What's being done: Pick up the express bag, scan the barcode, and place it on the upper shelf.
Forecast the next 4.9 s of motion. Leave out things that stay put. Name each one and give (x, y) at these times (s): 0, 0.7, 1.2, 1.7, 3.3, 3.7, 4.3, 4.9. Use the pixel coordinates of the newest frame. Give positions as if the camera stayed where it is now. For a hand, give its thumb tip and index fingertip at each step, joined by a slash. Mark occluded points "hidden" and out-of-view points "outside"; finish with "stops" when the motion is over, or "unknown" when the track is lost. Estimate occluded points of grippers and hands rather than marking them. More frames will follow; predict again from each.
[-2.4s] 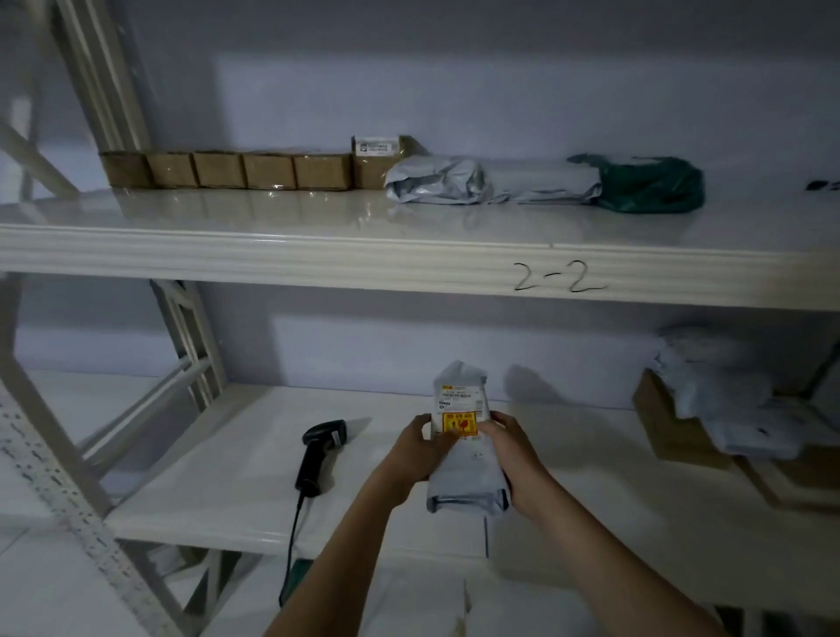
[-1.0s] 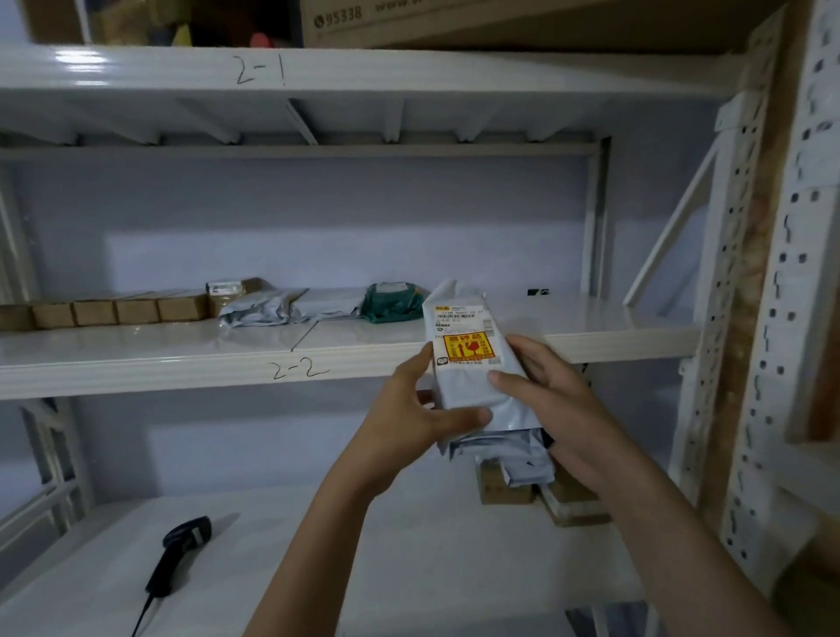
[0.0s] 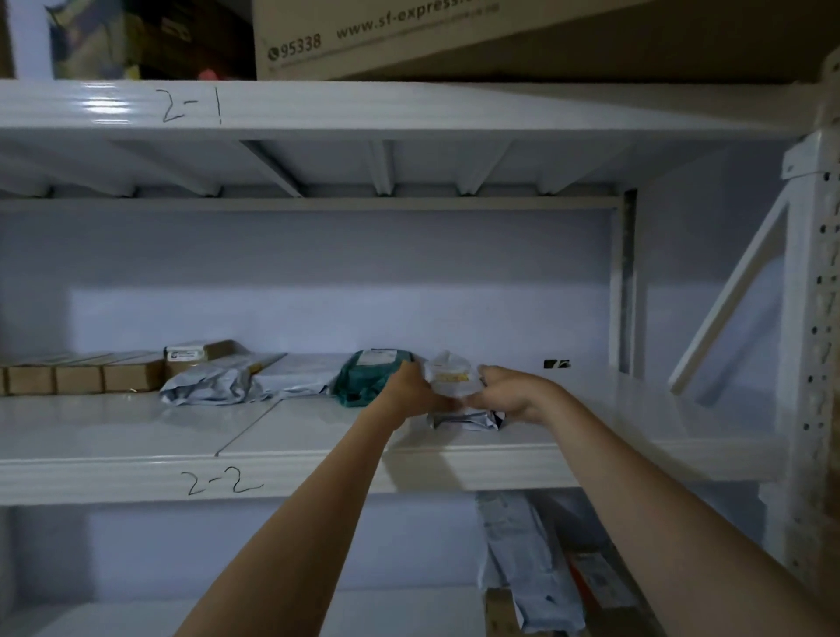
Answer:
small gray mailer bag with yellow sticker: (455, 390) (427, 371) (430, 369) (433, 375) stops
bulky gray mailer bag with white label: (514, 536) (514, 536) (514, 536) (514, 536) (516, 559) (487, 563) (369, 584) outside
left hand: (463, 404)/(443, 376) (418, 379)/(388, 356) (423, 365)/(401, 355) (464, 397)/(471, 397) unknown
right hand: (454, 399)/(457, 390) (429, 381)/(434, 368) (434, 374)/(446, 363) (508, 411)/(515, 386) (529, 521)/(534, 537) (504, 549)/(499, 557) (375, 562)/(369, 572) outside

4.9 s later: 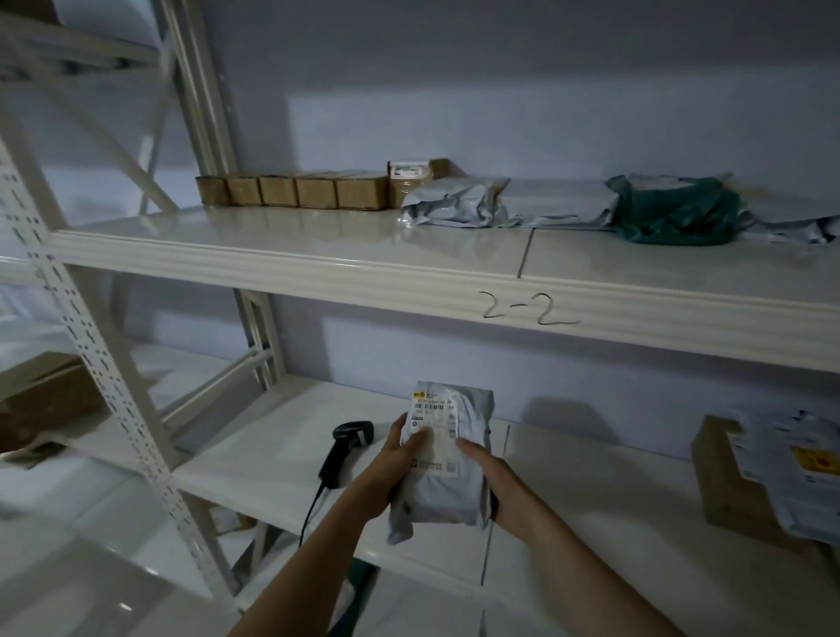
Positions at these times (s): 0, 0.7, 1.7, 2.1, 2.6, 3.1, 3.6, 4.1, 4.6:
bulky gray mailer bag with white label: (445, 456) (406, 427) (426, 435) (435, 419) (433, 421) (434, 422) (438, 425) (440, 443) (442, 430)
black barcode scanner: (343, 449) (344, 453) (354, 425) (371, 394) (377, 399) (373, 397) (372, 402) (366, 448) (365, 446)
left hand: (429, 429)/(421, 415) (336, 433)/(335, 431) (349, 424)/(355, 416) (369, 386)/(368, 393) (377, 391)/(378, 399) (376, 391)/(376, 398) (374, 409)/(371, 406) (366, 446)/(363, 448) (410, 403)/(417, 401)
right hand: (451, 444)/(444, 449) (408, 412)/(420, 430) (420, 431)/(448, 448) (425, 418)/(462, 425) (426, 418)/(462, 426) (428, 420)/(462, 431) (431, 419)/(462, 432) (450, 428)/(453, 444) (460, 417)/(461, 420)

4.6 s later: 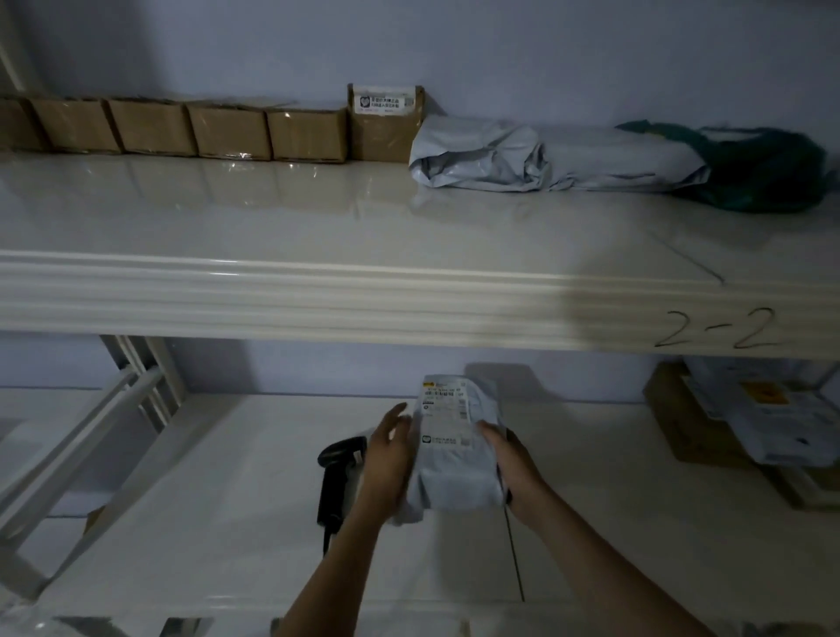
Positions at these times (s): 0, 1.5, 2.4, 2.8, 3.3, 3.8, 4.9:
bulky gray mailer bag with white label: (454, 445) hidden outside outside outside outside outside

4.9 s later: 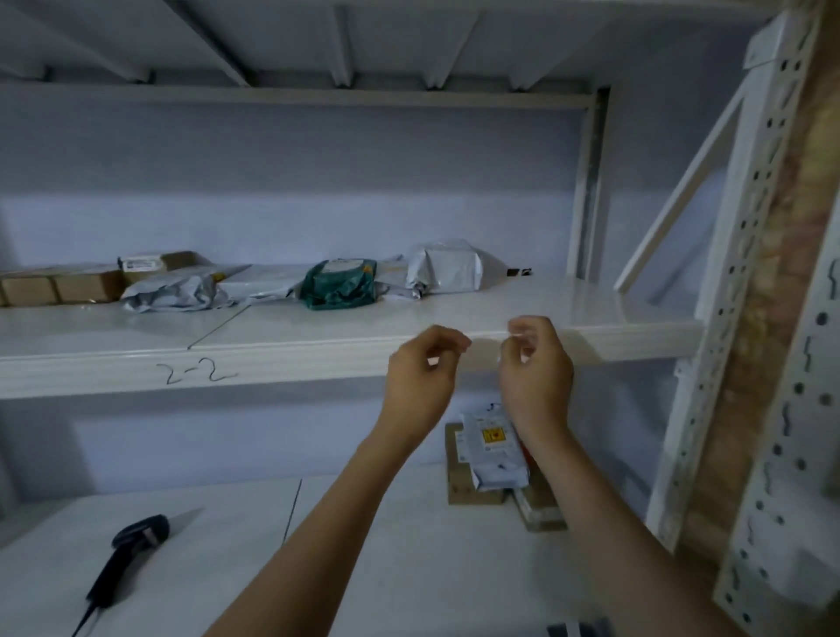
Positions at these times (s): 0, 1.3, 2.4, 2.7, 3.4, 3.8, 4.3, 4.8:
long gray mailer bag with yellow sticker: (493, 447) (500, 468) (351, 499) (266, 530) (212, 529) (231, 533) (245, 536) (235, 510)
black barcode scanner: (125, 556) (125, 556) (125, 556) (125, 556) (125, 556) (117, 555) (111, 537) (95, 497)
left hand: (441, 354)/(469, 348) (474, 439)/(479, 450) (329, 489)/(327, 497) (195, 555)/(203, 550) (84, 551)/(86, 558) (126, 551)/(115, 559) (116, 546)/(124, 532) (106, 495)/(110, 499)
right hand: (513, 340)/(508, 327) (509, 445)/(511, 452) (343, 493)/(344, 482) (231, 537)/(242, 519) (167, 517)/(183, 513) (188, 506)/(200, 509) (182, 526)/(195, 523) (157, 515)/(175, 500)

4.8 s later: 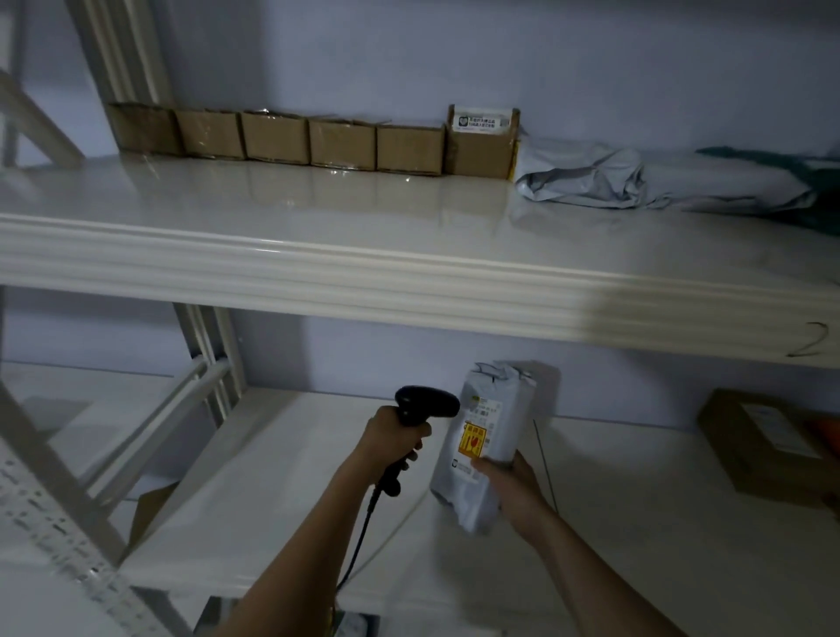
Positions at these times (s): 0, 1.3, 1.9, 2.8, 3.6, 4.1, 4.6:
long gray mailer bag with yellow sticker: (482, 445) (487, 434) (495, 461) (534, 450) outside outside outside
black barcode scanner: (412, 431) (419, 421) (394, 475) (397, 466) stops
left hand: (425, 431)/(424, 434) (434, 421)/(433, 423) (395, 478)/(389, 478) (519, 444)/(528, 428) outside outside outside
right hand: (472, 462)/(480, 444) (481, 450)/(487, 431) (503, 454)/(496, 454) (559, 427)/(541, 424) outside outside outside

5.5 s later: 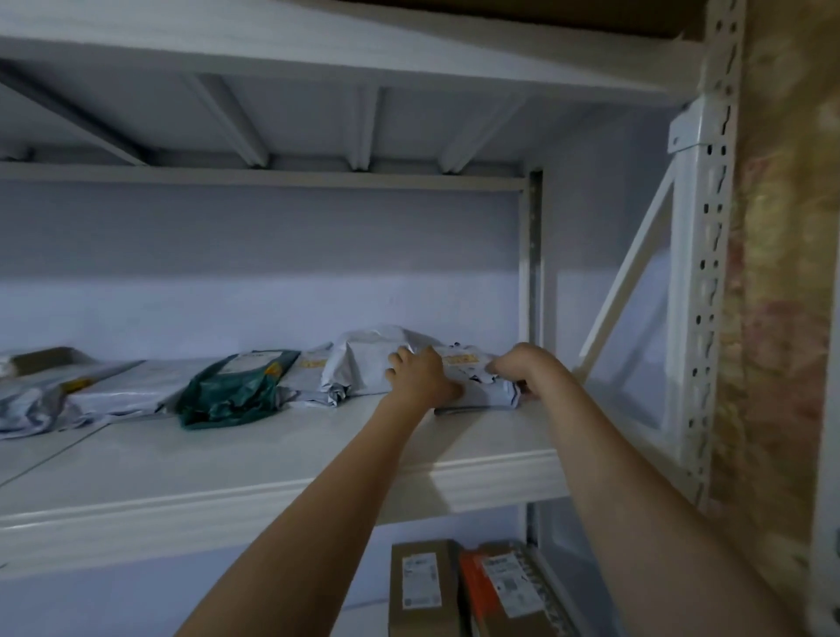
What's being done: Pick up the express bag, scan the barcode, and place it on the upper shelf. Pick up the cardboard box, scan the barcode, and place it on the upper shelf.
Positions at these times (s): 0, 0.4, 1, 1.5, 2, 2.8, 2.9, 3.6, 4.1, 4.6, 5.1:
long gray mailer bag with yellow sticker: (470, 377) (445, 367) (442, 368) (449, 370) (449, 370) (449, 370) (449, 370) (449, 370) (449, 370) (449, 370) hidden
cardboard box with orange patch: (512, 592) (512, 592) (512, 592) (512, 592) (512, 592) (513, 615) (514, 617) (518, 626) (454, 595) outside outside
left hand: (462, 389)/(426, 356) (420, 371)/(396, 323) (424, 369)/(407, 331) (408, 407)/(410, 381) (425, 602)/(439, 629) (477, 604)/(470, 611) (488, 607)/(476, 615) (494, 586)/(493, 594) (416, 578)/(404, 575) outside outside
right hand: (484, 370)/(503, 373) (458, 364)/(475, 363) (457, 347)/(467, 348) (470, 399)/(461, 398) (516, 591)/(512, 596) (546, 604)/(552, 612) (545, 612)/(549, 618) (541, 594)/(539, 613) (464, 580)/(469, 577) outside outside

